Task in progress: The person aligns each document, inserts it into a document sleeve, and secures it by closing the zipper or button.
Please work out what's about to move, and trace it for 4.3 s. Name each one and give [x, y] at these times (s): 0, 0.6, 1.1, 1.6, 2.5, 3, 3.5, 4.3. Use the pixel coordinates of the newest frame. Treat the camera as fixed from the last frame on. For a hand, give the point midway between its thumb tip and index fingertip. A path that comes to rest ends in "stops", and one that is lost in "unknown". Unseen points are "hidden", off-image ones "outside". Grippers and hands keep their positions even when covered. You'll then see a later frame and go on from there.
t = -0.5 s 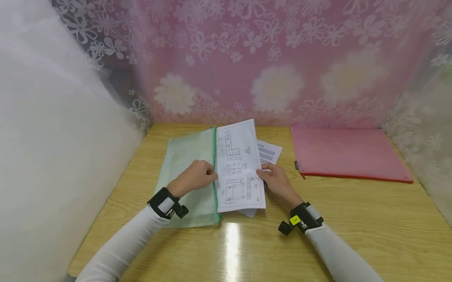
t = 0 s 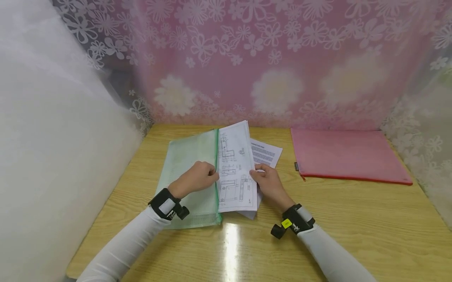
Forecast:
green mesh zipper pouch: [189, 179] [188, 180] [191, 180] [196, 182] [204, 188] [211, 184] stops
technical drawing document: [225, 168] [226, 169] [216, 171] [209, 174] [207, 183] stops
left hand: [215, 177] [211, 178] [216, 178] [222, 180] [233, 184] stops
right hand: [254, 170] [254, 171] [243, 171] [237, 173] [234, 180] [237, 181] [241, 190] [239, 192]

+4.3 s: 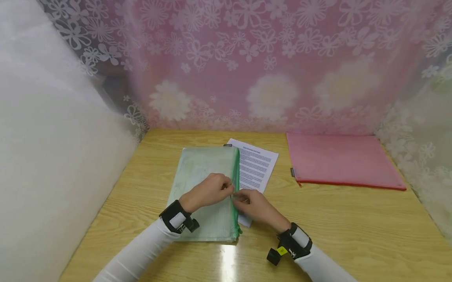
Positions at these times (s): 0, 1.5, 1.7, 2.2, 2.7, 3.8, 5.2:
green mesh zipper pouch: [205, 190] [197, 184] [197, 185] [197, 184] [197, 186] [196, 185] [212, 184]
technical drawing document: [206, 189] [197, 184] [197, 184] [197, 184] [197, 184] [196, 185] [212, 183]
left hand: [231, 190] [226, 179] [226, 179] [234, 187] [234, 204] [233, 216] [231, 225]
right hand: [236, 198] [240, 215] [239, 216] [239, 218] [238, 214] [238, 214] [251, 195]

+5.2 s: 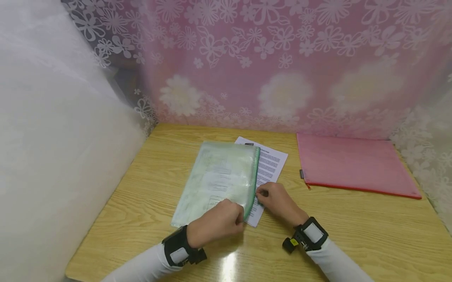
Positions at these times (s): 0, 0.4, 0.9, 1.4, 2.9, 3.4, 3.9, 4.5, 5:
green mesh zipper pouch: [220, 182] [228, 180] [232, 182] [233, 185] [235, 186] [236, 186] [236, 186] [234, 188] [214, 179]
technical drawing document: [220, 181] [228, 179] [232, 181] [233, 184] [235, 186] [236, 185] [236, 185] [234, 187] [214, 179]
left hand: [239, 224] [240, 232] [243, 238] [247, 241] [250, 229] [206, 200] [201, 205] [199, 206] [180, 199]
right hand: [259, 195] [272, 181] [284, 163] [286, 159] [281, 213] [277, 210] [276, 214] [266, 211] [244, 198]

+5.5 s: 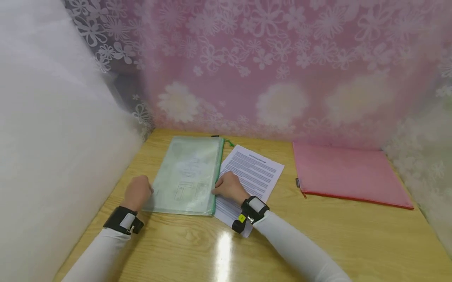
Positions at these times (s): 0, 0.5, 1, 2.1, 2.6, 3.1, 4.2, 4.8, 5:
green mesh zipper pouch: [188, 172] [180, 167] stops
technical drawing document: [188, 172] [180, 166] stops
pink pouch with red zipper: [346, 172] [346, 172] [346, 172] [346, 172] [346, 172] [346, 172] [347, 172] [331, 171] [308, 167]
left hand: [154, 190] [142, 179] [141, 176] [148, 183] [203, 196] [221, 216] [217, 215] [222, 213] [223, 212]
right hand: [217, 192] [205, 185] [205, 184] [319, 201] [318, 208] [319, 204] [321, 194] [312, 181] [299, 184]

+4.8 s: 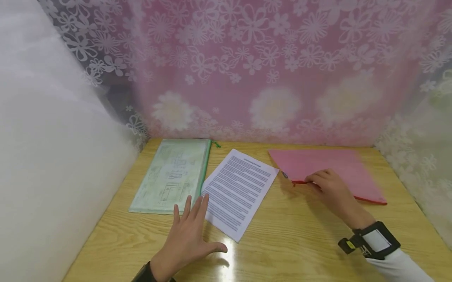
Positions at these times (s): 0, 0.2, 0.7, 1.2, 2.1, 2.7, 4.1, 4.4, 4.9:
pink pouch with red zipper: [326, 172] [303, 168] [252, 175] [217, 191] [217, 193] [217, 197] stops
left hand: [220, 220] [221, 219] [227, 216] [234, 210] [233, 213] [236, 217] stops
right hand: [308, 183] [295, 186] [255, 196] [239, 202] [234, 219] [234, 218] [249, 201] [250, 198] [254, 192]

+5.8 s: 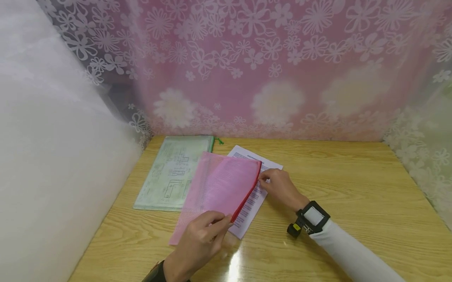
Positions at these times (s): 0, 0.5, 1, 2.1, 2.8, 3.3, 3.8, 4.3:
left hand: [235, 219] [233, 220] [232, 220] [233, 222] [231, 225] [233, 227] [235, 229] [232, 226]
right hand: [262, 181] [263, 175] [261, 172] [263, 168] [261, 167] [263, 165] stops

